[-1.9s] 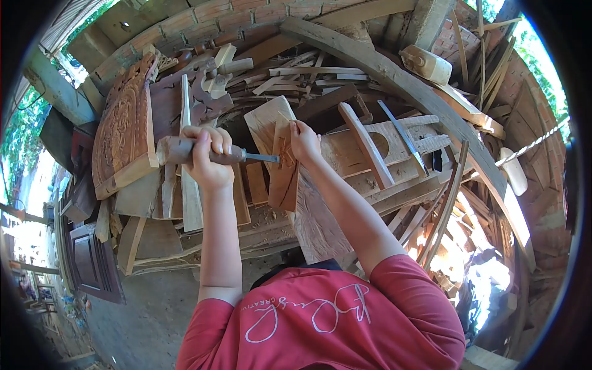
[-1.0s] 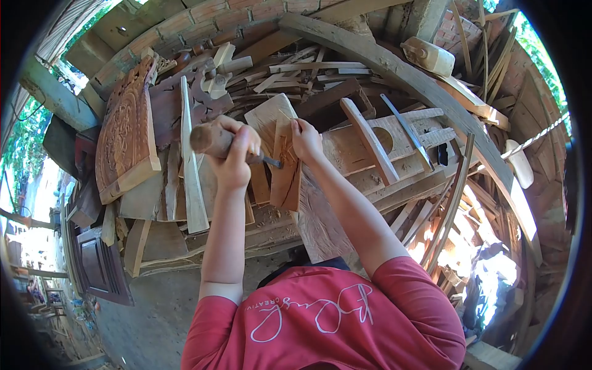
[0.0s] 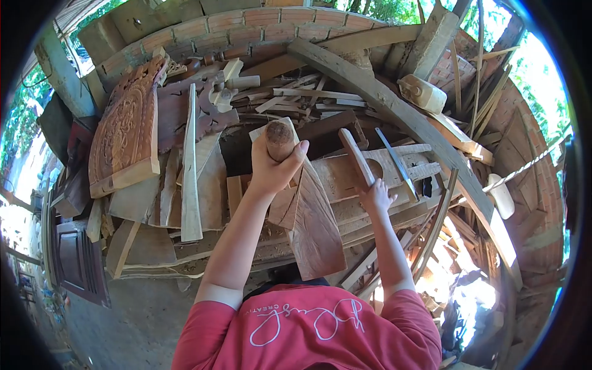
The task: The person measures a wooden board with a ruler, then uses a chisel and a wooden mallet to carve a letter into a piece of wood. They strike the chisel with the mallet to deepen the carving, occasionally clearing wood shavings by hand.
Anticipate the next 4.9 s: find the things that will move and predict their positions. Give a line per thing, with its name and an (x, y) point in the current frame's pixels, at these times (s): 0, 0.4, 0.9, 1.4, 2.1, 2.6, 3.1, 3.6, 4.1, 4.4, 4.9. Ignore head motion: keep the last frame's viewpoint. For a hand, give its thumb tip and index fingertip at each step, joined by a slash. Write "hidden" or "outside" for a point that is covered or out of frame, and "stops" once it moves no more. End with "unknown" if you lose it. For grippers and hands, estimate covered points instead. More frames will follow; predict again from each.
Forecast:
wooden-handled chisel: (280, 143) (277, 137) (299, 132) (297, 134) (295, 135) (289, 133) (290, 134) (288, 134) (256, 132) (240, 148) (232, 171)
long wooden mallet stick: (359, 161) (355, 150) (345, 78) (381, 42) (296, 101) (328, 95) (356, 166) (361, 173) stops
left hand: (303, 145)/(291, 149) (299, 137)/(289, 144) (312, 142)/(307, 131) (312, 142)/(308, 132) (312, 140)/(302, 139) (310, 141)/(300, 140) (310, 139)/(298, 140) (308, 139)/(299, 140) (276, 123)/(271, 132) (230, 116)/(229, 128) (209, 144)/(208, 151)
right hand: (361, 185)/(382, 176) (367, 181)/(376, 180) (411, 144)/(419, 102) (385, 130)/(380, 93) (374, 148)/(369, 103) (391, 147)/(385, 107) (366, 193)/(375, 183) (307, 139)/(313, 131) (294, 148)/(293, 149) stops

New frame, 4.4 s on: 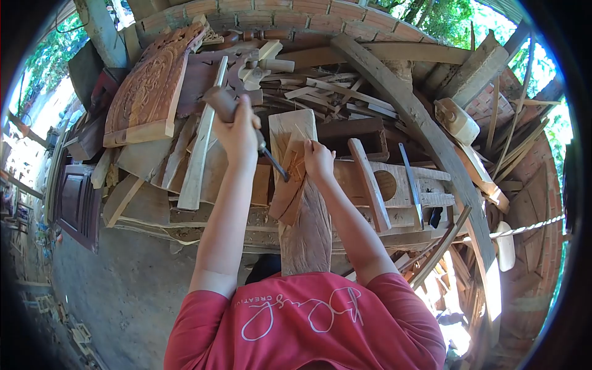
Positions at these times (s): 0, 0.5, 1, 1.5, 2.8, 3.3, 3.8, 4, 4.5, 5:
wooden-handled chisel: (248, 129) (235, 151) (246, 139) (220, 132) (313, 148) (268, 136) (265, 135) (265, 135) (275, 129) (280, 129)
small wood block with carved letter: (290, 181) (290, 181) (291, 181) (291, 180) (288, 195) (293, 182) (294, 180) (293, 180) (293, 181) (290, 193)
left hand: (245, 96)/(242, 107) (218, 120)/(216, 126) (239, 115)/(240, 120) (172, 120)/(191, 122) (329, 147)/(323, 145) (287, 139)/(283, 135) (264, 121)/(266, 118) (266, 117)/(268, 117) (295, 124)/(291, 126) (301, 127)/(296, 132)
right hand: (306, 141)/(307, 146) (308, 140)/(308, 146) (309, 140)/(307, 145) (311, 140)/(310, 143) (309, 142)/(303, 146) (308, 141)/(308, 145) (307, 140)/(307, 143) (308, 140)/(306, 145) (308, 141)/(307, 143) (362, 195)/(381, 182)

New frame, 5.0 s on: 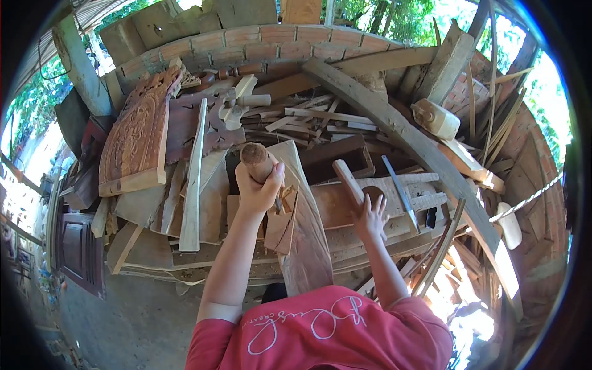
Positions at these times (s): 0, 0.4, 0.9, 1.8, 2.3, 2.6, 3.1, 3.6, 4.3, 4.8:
wooden-handled chisel: (262, 169) (278, 162) (297, 166) (293, 159) (289, 159) (290, 159) (293, 157) (287, 178) (310, 193) (321, 201)
long wooden mallet stick: (356, 192) (357, 187) (309, 174) (432, 89) (376, 130) (372, 178) (367, 176) stops
small wood block with carved letter: (282, 217) (282, 217) (282, 217) (282, 217) (282, 217) (282, 217) (282, 217) (282, 211) (280, 204) (281, 206)
left hand: (281, 164)/(277, 170) (296, 164)/(290, 168) (314, 171)/(308, 165) (309, 165)/(302, 153) (306, 164)/(299, 161) (307, 163)/(298, 162) (310, 163)/(301, 153) (291, 209)/(260, 185) (292, 228)/(263, 207) (295, 227)/(263, 206)
right hand: (353, 213)/(370, 197) (366, 211)/(378, 203) (386, 173)/(386, 132) (389, 142)/(391, 110) (382, 165)/(386, 150) (378, 196)/(384, 194) (369, 160)/(375, 132) (269, 134)/(268, 140) (363, 165)/(357, 180) (388, 180)/(374, 195)

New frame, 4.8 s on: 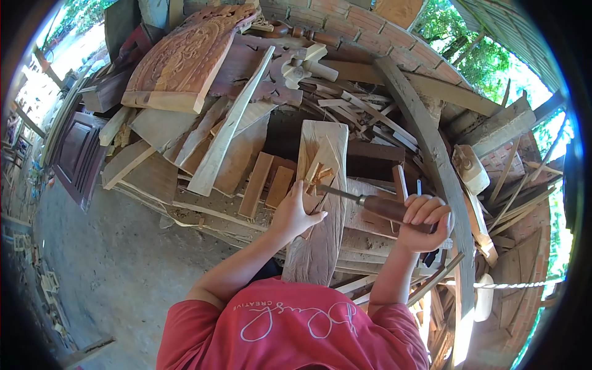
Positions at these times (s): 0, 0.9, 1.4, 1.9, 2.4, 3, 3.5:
wooden-handled chisel: (377, 204) (335, 166) (332, 162) (365, 164) (383, 193) (414, 220) (390, 218)
small wood block with carved letter: (316, 186) (315, 187) (315, 190) (315, 191) (318, 195) (300, 185) (253, 170)
left hand: (322, 213)/(299, 178) (325, 214)/(299, 179) (324, 214)/(303, 181) (322, 213)/(303, 180) (323, 214)/(298, 181) (295, 195)/(283, 187) (244, 171)/(240, 172)
right hand: (447, 214)/(429, 222) (336, 104)/(345, 135) (338, 114)/(349, 142) (411, 111)/(391, 130) (433, 208)/(423, 209) (448, 250)/(442, 244) (415, 239)/(409, 239)

